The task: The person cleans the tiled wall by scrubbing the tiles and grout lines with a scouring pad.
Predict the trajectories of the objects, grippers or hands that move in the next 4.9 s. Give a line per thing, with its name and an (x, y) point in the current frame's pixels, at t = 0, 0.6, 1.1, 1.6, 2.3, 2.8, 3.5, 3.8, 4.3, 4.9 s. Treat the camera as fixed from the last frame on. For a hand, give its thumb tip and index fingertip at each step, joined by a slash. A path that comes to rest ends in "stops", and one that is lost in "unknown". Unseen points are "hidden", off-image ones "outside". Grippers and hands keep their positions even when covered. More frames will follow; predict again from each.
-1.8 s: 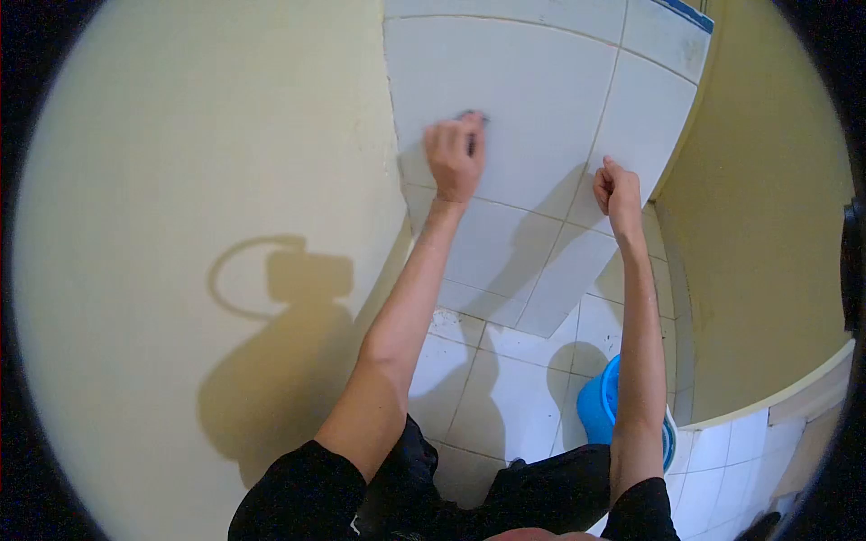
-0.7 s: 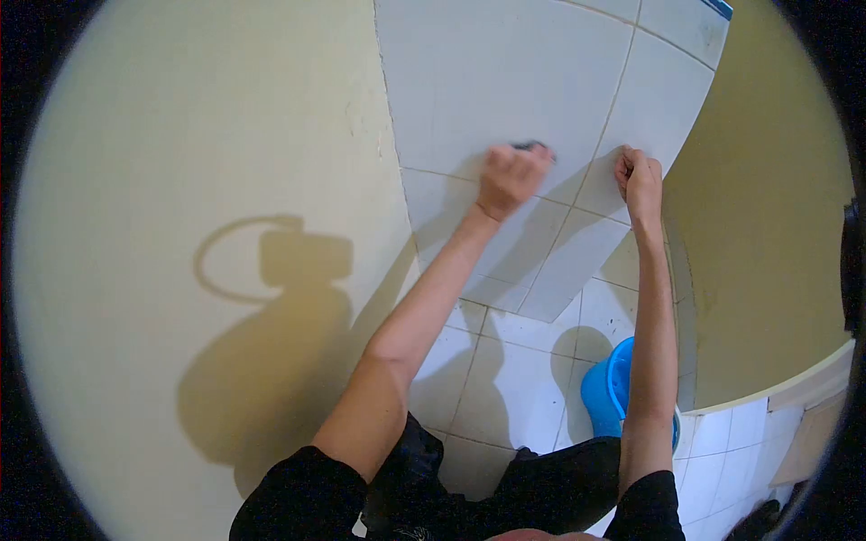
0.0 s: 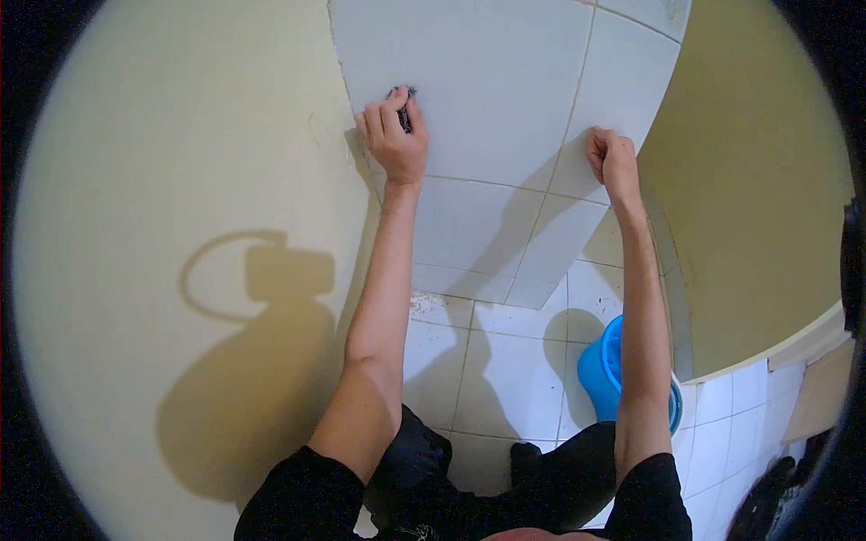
dark metal scouring pad: (403, 105) (589, 147) (591, 148) (593, 138) (603, 145) (598, 130) (585, 161) (592, 118) (600, 144) (594, 169)
left hand: (410, 97)/(404, 93) (593, 157)/(600, 148) (595, 162)/(604, 156) (603, 147)/(606, 148) (607, 155)/(617, 151) (605, 141)/(612, 140) (591, 171)/(596, 168) (601, 134)/(608, 128) (604, 159)/(614, 150) (597, 180)/(606, 177)
right hand: (598, 126)/(600, 163) (678, 68)/(675, 106) (704, 117)/(696, 142) (707, 121)/(701, 148) (692, 112)/(686, 141) (643, 120)/(644, 154) stops

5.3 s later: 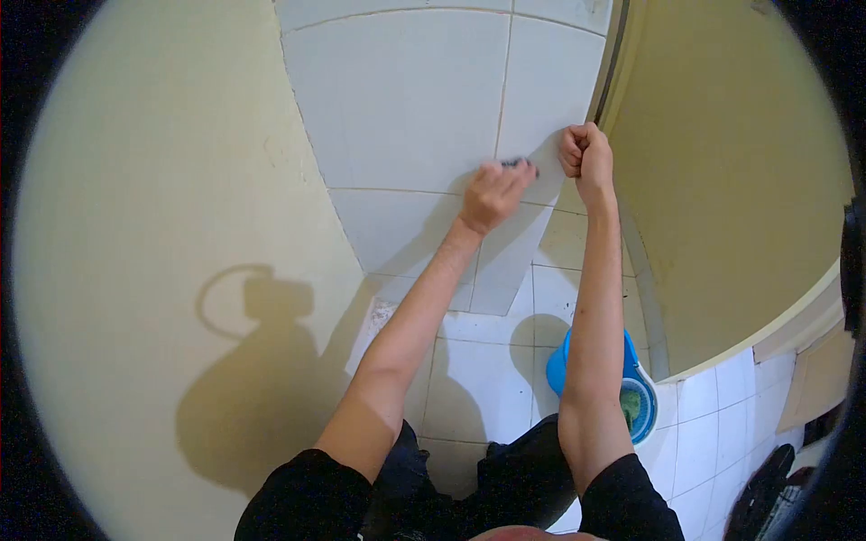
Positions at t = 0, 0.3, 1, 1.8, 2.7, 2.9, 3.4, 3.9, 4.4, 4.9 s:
dark metal scouring pad: (517, 168) (527, 169) (505, 177) (513, 166) (512, 184) (507, 160) (501, 162) (499, 177) (497, 201) (496, 186)
left hand: (522, 181)/(529, 175) (527, 183)/(536, 176) (508, 186)/(516, 182) (517, 179)/(528, 175) (517, 197)/(521, 195) (514, 170)/(520, 165) (507, 171)/(513, 167) (505, 186)/(514, 182) (502, 209)/(513, 206) (500, 193)/(508, 187)

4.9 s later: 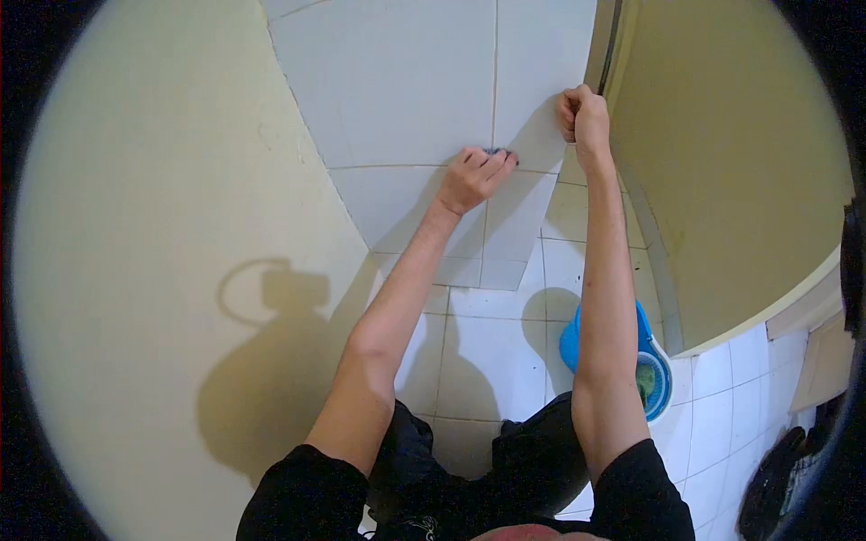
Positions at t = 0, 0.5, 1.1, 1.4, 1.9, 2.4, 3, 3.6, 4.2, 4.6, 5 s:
dark metal scouring pad: (497, 156) (499, 136) (494, 145) (493, 124) (499, 121) (513, 118) (509, 165) (517, 166) (525, 143) (524, 127) (520, 152)
left hand: (501, 162)/(509, 156) (507, 145)/(514, 138) (501, 151)/(506, 144) (502, 132)/(507, 125) (507, 130)/(513, 122) (520, 133)/(527, 125) (516, 167)/(519, 168) (520, 177)/(525, 172) (533, 149)/(529, 156) (530, 138)/(534, 135) (523, 159)/(528, 156)

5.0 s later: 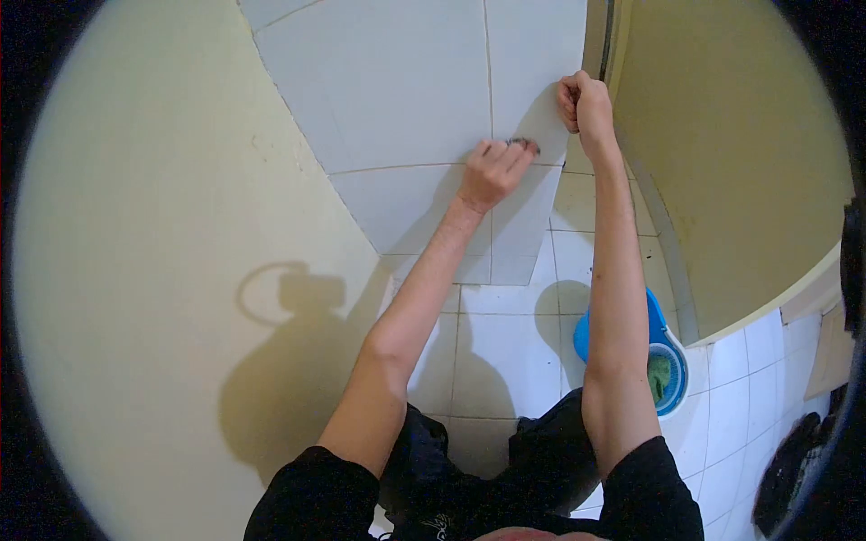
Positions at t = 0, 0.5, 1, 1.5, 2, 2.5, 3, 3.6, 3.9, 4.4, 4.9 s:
dark metal scouring pad: (521, 146) (521, 128) (517, 127) (519, 144) (519, 154) (526, 159) (524, 161) (531, 137) (543, 151) (548, 157) (549, 127)
left hand: (524, 153)/(529, 150) (528, 139)/(532, 134) (527, 136)/(533, 134) (530, 152)/(531, 153) (525, 157)/(528, 157) (532, 167)/(536, 166) (527, 169)/(529, 170) (537, 148)/(539, 146) (547, 160)/(551, 156) (551, 164)/(549, 165) (551, 138)/(549, 141)

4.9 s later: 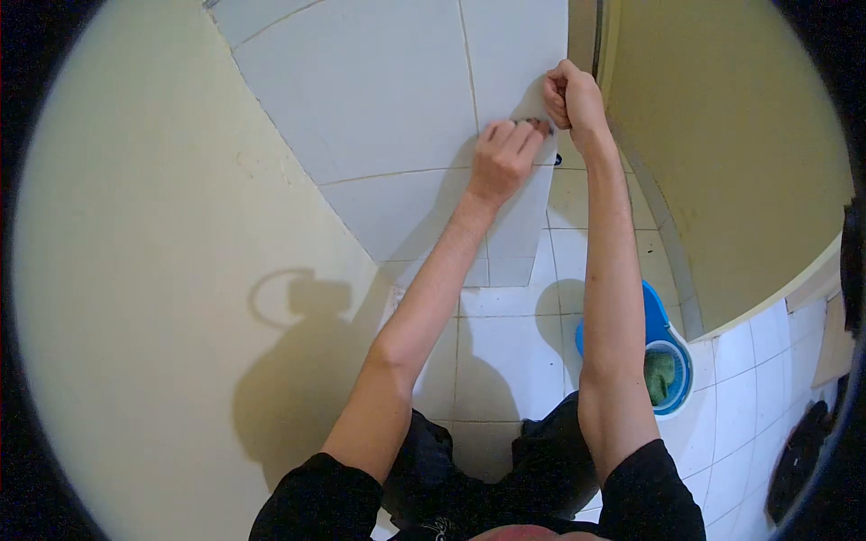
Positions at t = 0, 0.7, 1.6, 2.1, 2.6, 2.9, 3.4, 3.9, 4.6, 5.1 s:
dark metal scouring pad: (534, 127) (541, 152) (539, 160) (545, 161) (543, 149) (542, 162) (543, 158) (529, 131) (497, 138) (487, 141)
left hand: (537, 137)/(535, 141) (551, 166)/(552, 162) (546, 172)/(548, 165) (550, 173)/(556, 166) (550, 162)/(555, 154) (546, 172)/(552, 164) (549, 170)/(551, 167) (535, 143)/(535, 142) (508, 145)/(513, 141) (497, 146)/(501, 143)

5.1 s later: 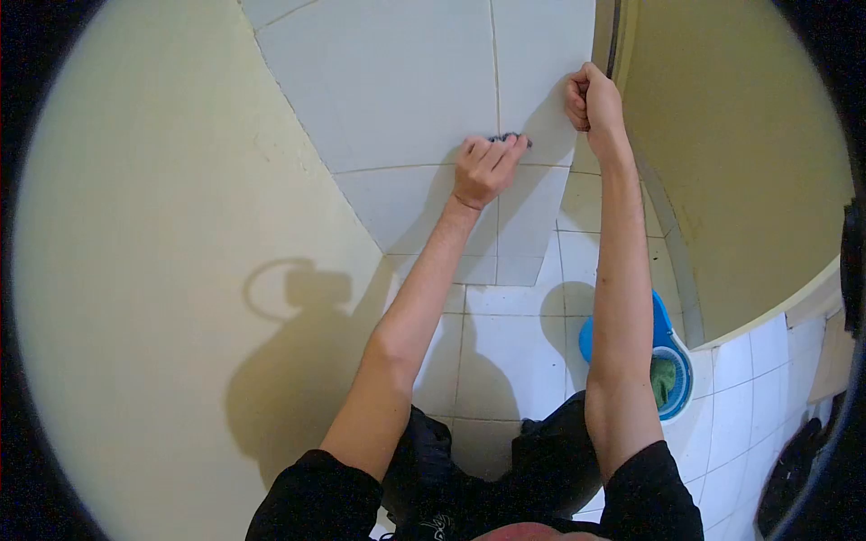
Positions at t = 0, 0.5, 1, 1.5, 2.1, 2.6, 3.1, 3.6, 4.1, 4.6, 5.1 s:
dark metal scouring pad: (507, 141) (501, 163) (505, 159) (514, 159) (519, 144) (519, 144) (516, 152) (519, 157) (520, 174) (517, 170) (512, 167)
left hand: (516, 146)/(522, 143) (507, 166)/(513, 162) (510, 165)/(517, 161) (516, 168)/(524, 162) (529, 150)/(529, 153) (525, 151)/(529, 154) (526, 154)/(524, 160) (527, 159)/(529, 163) (526, 175)/(524, 180) (522, 171)/(527, 174) (514, 171)/(523, 166)

